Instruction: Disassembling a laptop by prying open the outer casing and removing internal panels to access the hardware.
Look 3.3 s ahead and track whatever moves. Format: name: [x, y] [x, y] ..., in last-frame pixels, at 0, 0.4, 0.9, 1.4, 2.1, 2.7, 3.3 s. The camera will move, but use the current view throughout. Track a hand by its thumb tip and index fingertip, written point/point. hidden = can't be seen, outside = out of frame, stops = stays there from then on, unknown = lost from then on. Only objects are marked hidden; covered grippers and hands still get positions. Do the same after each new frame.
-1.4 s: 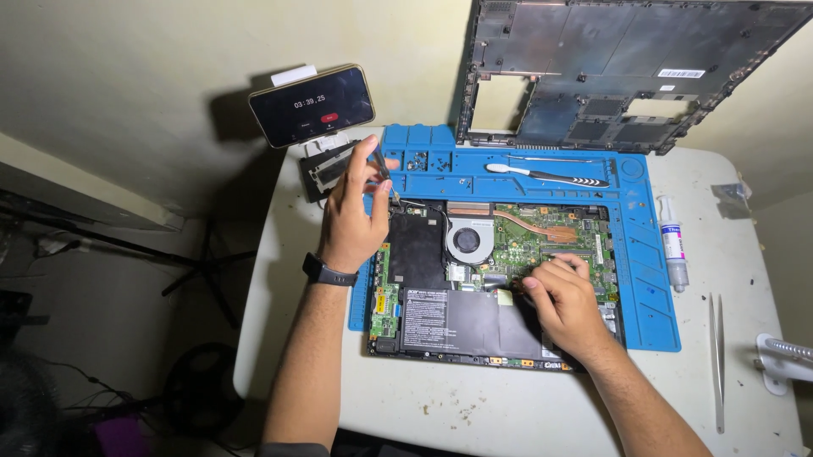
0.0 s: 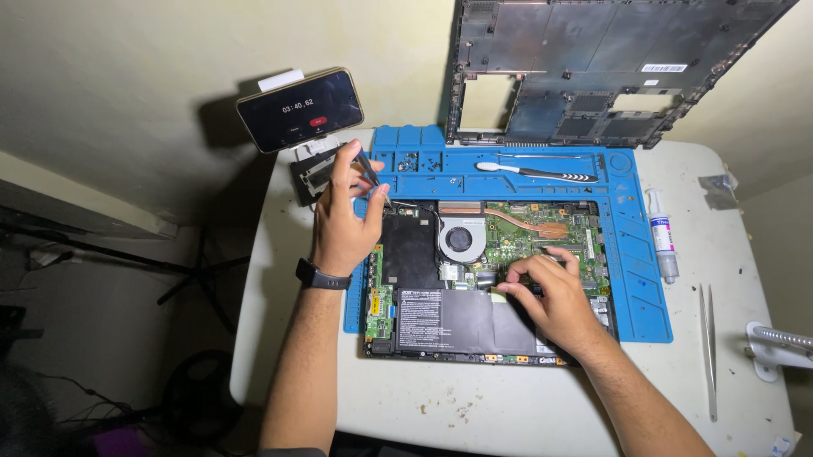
precision screwdriver: [371, 174] [369, 175] [370, 173] [371, 173] [371, 172] [360, 175] [432, 207]
left hand: [383, 186]/[354, 142] [380, 184]/[352, 146] [376, 184]/[350, 141] [377, 182]/[350, 139] [372, 182]/[347, 138] [374, 178]/[326, 144] [448, 214]/[383, 169]
right hand: [499, 285]/[511, 282] [498, 288]/[505, 286] [500, 286]/[503, 285] [499, 285]/[501, 285] [501, 283]/[497, 274] [502, 282]/[507, 272] [513, 270]/[525, 258]

